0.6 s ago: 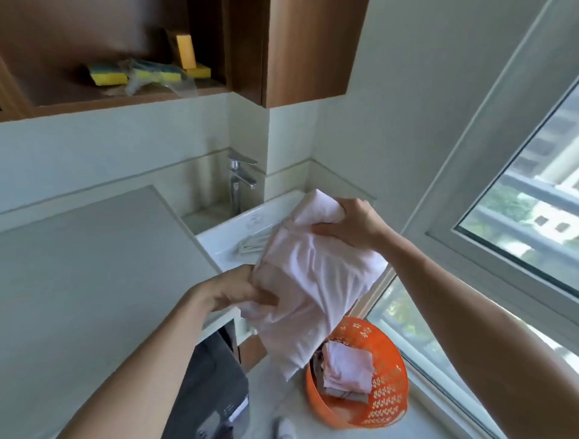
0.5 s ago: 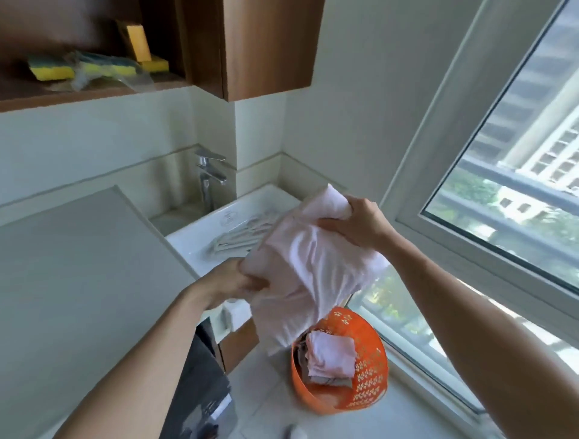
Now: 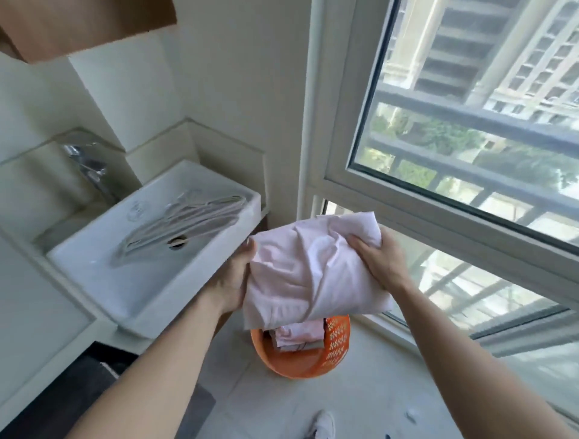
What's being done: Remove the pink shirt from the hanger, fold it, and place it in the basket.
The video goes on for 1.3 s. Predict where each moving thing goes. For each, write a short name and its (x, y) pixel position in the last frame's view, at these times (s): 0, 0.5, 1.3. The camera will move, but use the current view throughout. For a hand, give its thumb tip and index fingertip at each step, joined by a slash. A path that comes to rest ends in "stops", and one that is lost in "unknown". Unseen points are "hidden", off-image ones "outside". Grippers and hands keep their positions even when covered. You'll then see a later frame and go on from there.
folded pink shirt: (312, 270) (311, 274) (294, 321)
left hand: (263, 238)/(278, 249) (280, 271)/(275, 261) (274, 319)/(269, 315)
right hand: (350, 234)/(358, 235) (339, 261)/(355, 239) (309, 317)/(310, 302)

